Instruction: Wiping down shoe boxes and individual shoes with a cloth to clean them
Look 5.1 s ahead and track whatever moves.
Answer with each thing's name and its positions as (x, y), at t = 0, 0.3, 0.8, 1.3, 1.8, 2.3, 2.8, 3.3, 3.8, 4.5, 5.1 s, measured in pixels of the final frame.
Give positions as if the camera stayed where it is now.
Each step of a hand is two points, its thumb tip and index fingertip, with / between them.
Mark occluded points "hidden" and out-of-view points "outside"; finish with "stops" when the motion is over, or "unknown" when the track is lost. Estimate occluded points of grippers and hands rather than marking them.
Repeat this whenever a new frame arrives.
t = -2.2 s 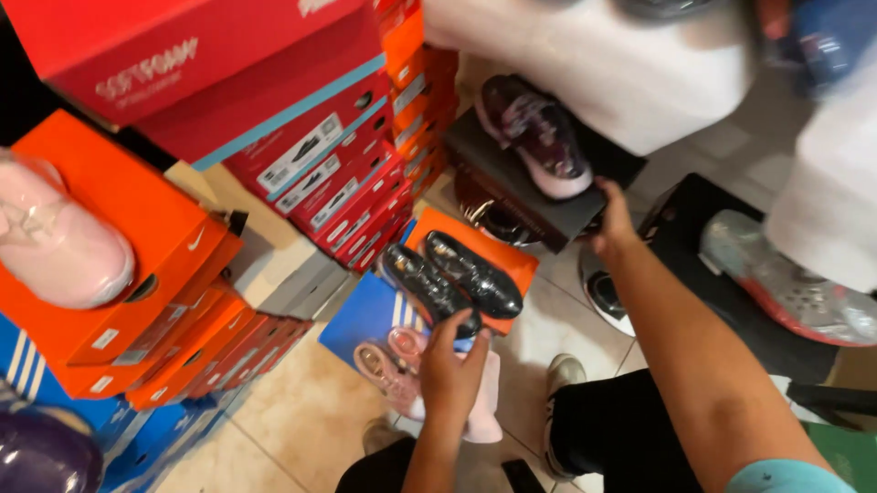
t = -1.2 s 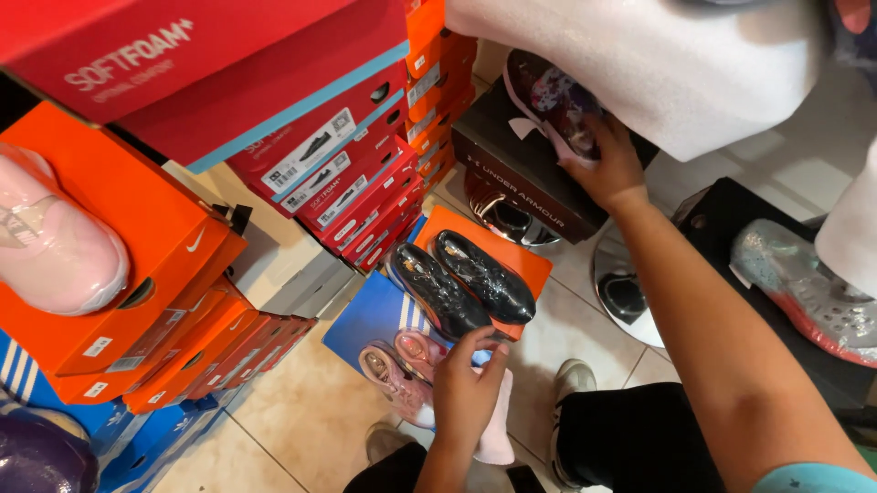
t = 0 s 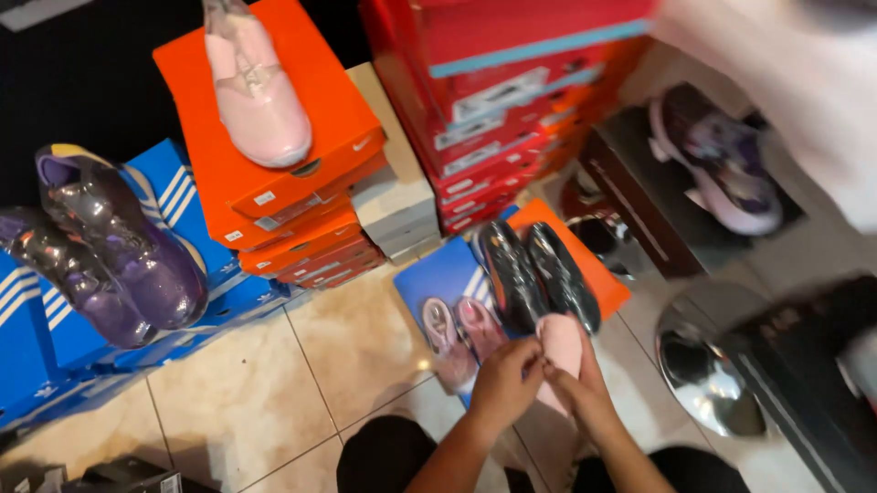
pink cleaning cloth: (559, 353) (520, 357) (614, 329) outside hidden hidden hidden hidden hidden hidden hidden
pink plastic-wrapped sneaker: (255, 85) (255, 85) (257, 68) (133, 27) hidden hidden hidden hidden hidden hidden hidden
left hand: (539, 363)/(538, 351) (507, 360)/(505, 344) (253, 48)/(205, 44) outside unknown
right hand: (550, 376)/(563, 323) (536, 371)/(539, 350) (581, 341)/(572, 350) (823, 6)/(814, 10) unknown

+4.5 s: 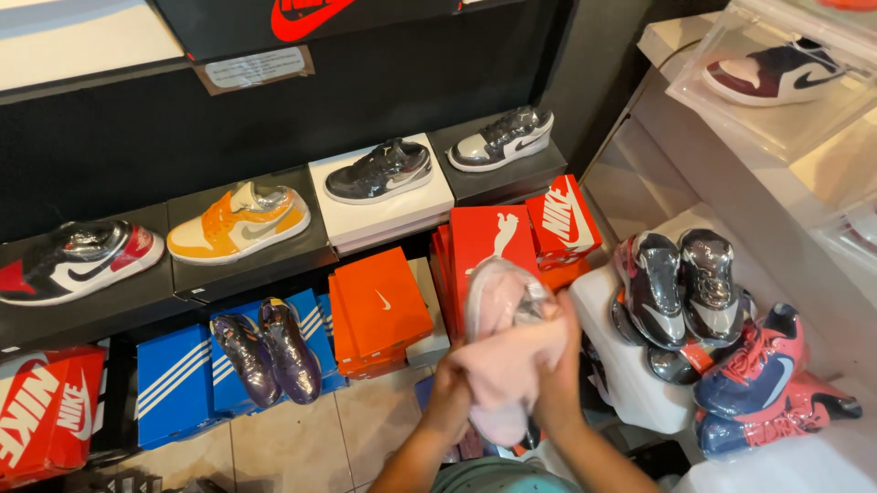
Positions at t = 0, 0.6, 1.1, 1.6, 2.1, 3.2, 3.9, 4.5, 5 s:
pink cleaning cloth: (507, 359) (472, 398) (539, 353) (511, 326) (568, 379) (538, 396) (465, 403) (398, 340) (385, 313)
pink plastic-wrapped sneaker: (502, 336) (476, 323) (515, 369) (524, 387) (516, 343) (478, 265) (484, 283) stops
left hand: (477, 366)/(485, 340) (441, 324)/(443, 292) (481, 351)/(484, 319) (498, 393)/(486, 348) (490, 352)/(472, 303) (496, 283)/(496, 246) (397, 409)/(392, 398) (387, 369)/(380, 353) (388, 355)/(382, 346)
right hand: (536, 352)/(555, 299) (490, 401)/(517, 337) (539, 356)/(544, 314) (537, 343)/(552, 297) (528, 391)/(538, 347) (542, 392)/(542, 375) (475, 394)/(475, 384) (393, 358)/(398, 335) (384, 324)/(388, 305)

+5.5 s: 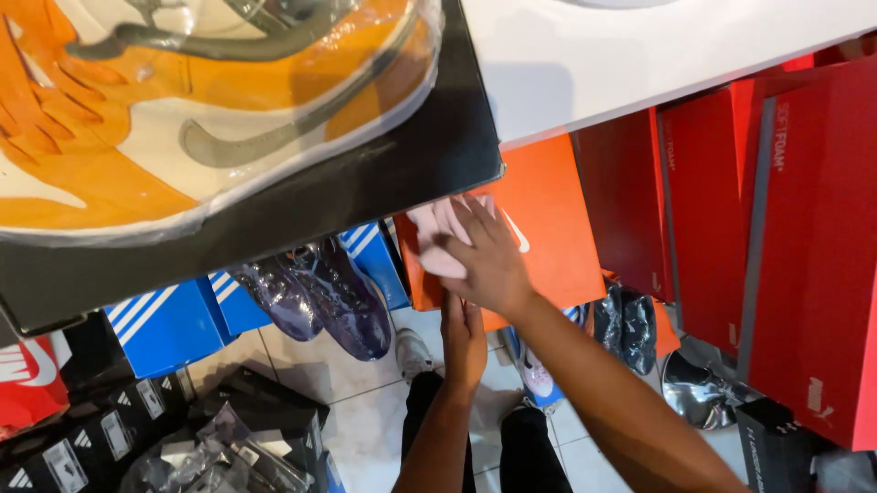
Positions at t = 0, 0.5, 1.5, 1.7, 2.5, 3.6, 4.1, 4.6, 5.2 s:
pink cleaning cloth: (444, 233) (448, 240) (456, 239) (566, 175) (623, 270) (466, 330) (461, 317) (604, 382) (583, 366)
orange Nike shoe box: (518, 230) (518, 230) (539, 222) (536, 219) (562, 241) (584, 290) (560, 280) (615, 302) (525, 307)
left hand: (474, 300)/(453, 272) (474, 300)/(455, 273) (472, 304)/(454, 278) (475, 301)/(458, 273) (452, 327)/(430, 289) (417, 460)/(336, 443) (397, 461)/(330, 455) (554, 403)/(553, 367) (473, 331)/(428, 302)
right hand: (444, 268)/(443, 229) (457, 281)/(452, 232) (463, 271)/(466, 227) (540, 211)/(557, 176) (637, 293)/(616, 261) (452, 342)/(454, 300) (461, 344)/(458, 298) (608, 372)/(605, 357) (564, 367)/(566, 335)

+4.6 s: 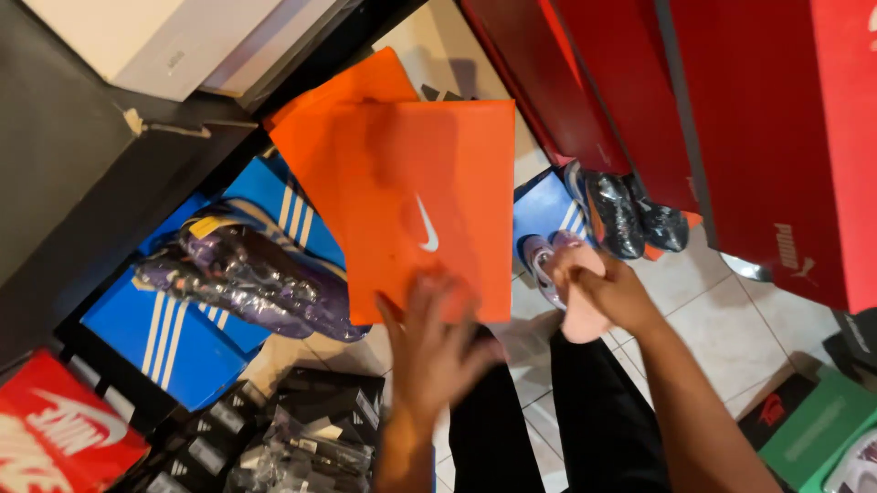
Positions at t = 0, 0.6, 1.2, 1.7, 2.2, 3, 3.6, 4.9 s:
pink cleaning cloth: (581, 288) (548, 279) (616, 404) (659, 306) (672, 285) (366, 204) (363, 112) (402, 167)
orange Nike shoe box: (429, 212) (429, 236) (515, 364) (581, 278) (576, 264) (564, 252) stops
orange Nike shoe box: (329, 130) (329, 130) (329, 130) (329, 130) (329, 130) (329, 130) (232, 224) (217, 206)
left hand: (490, 331)/(474, 295) (397, 285)/(363, 270) (480, 431)/(448, 377) (567, 321)/(531, 295) (573, 309)/(533, 297) (359, 238)/(321, 222) (357, 238)/(323, 224) (351, 237)/(325, 221)
right hand: (578, 276)/(578, 261) (522, 287)/(528, 253) (604, 416)/(594, 373) (636, 312)/(637, 279) (659, 301)/(666, 276) (364, 249)/(348, 206) (358, 149)/(347, 106) (423, 143)/(418, 155)

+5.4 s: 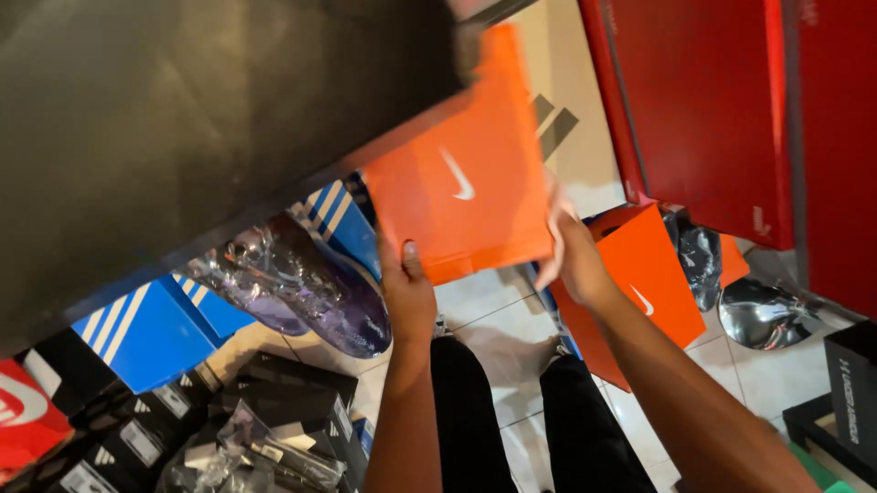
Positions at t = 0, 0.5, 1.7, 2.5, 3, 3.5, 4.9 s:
pink cleaning cloth: (554, 233) (486, 158) (577, 261) (416, 314) (419, 185) (354, 139) (572, 278)
orange Nike shoe box: (459, 171) (446, 175) (475, 176) (462, 198) (471, 197) (456, 199) (455, 176)
left hand: (412, 241)/(381, 215) (413, 238)/(381, 211) (428, 248)/(398, 217) (406, 366)/(345, 314) (395, 372)/(340, 327) (366, 389)/(306, 348) (444, 237)/(404, 217)
right hand: (558, 194)/(535, 190) (486, 191)/(482, 175) (586, 229)/(590, 222) (431, 285)/(432, 275) (431, 225)/(419, 184) (349, 196)/(354, 154) (550, 267)/(542, 217)

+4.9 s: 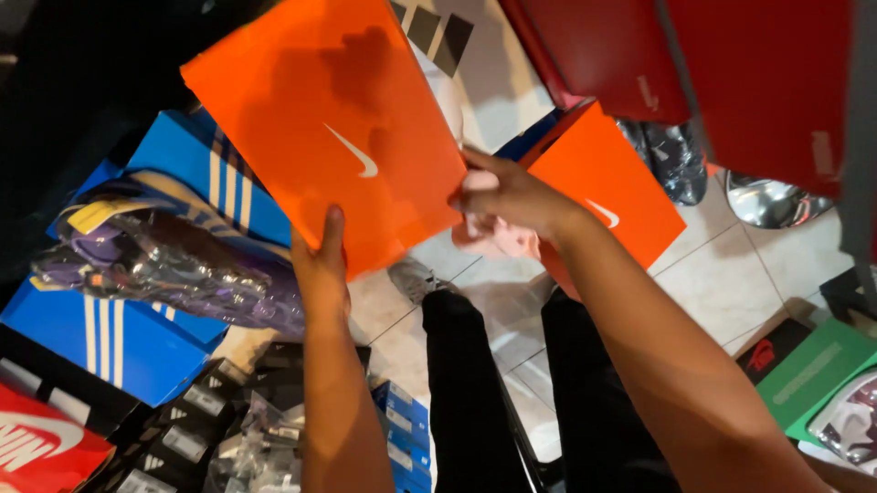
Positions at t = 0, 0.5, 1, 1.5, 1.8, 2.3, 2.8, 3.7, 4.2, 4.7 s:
pink cleaning cloth: (493, 219) (696, 385) (707, 339) (705, 272) (688, 244) (698, 253) (727, 253) (377, 148) (334, 69) (237, 76)
orange Nike shoe box: (333, 137) (569, 298) (600, 274) (615, 219) (614, 193) (618, 192) (615, 179) stops
left hand: (345, 208)/(307, 194) (539, 381)/(495, 335) (578, 354)/(523, 297) (640, 283)/(554, 253) (656, 262)/(561, 240) (636, 252)/(550, 238) (570, 250)/(522, 237) (357, 232)/(352, 227) (379, 222)/(371, 220) (374, 229)/(365, 230)
right hand: (461, 214)/(450, 158) (678, 370)/(649, 315) (690, 321)/(668, 279) (688, 245)/(682, 227) (709, 210)/(701, 203) (767, 201)/(741, 200) (809, 212)/(769, 213) (372, 186)/(378, 130) (314, 115)/(305, 71) (256, 120)/(223, 101)

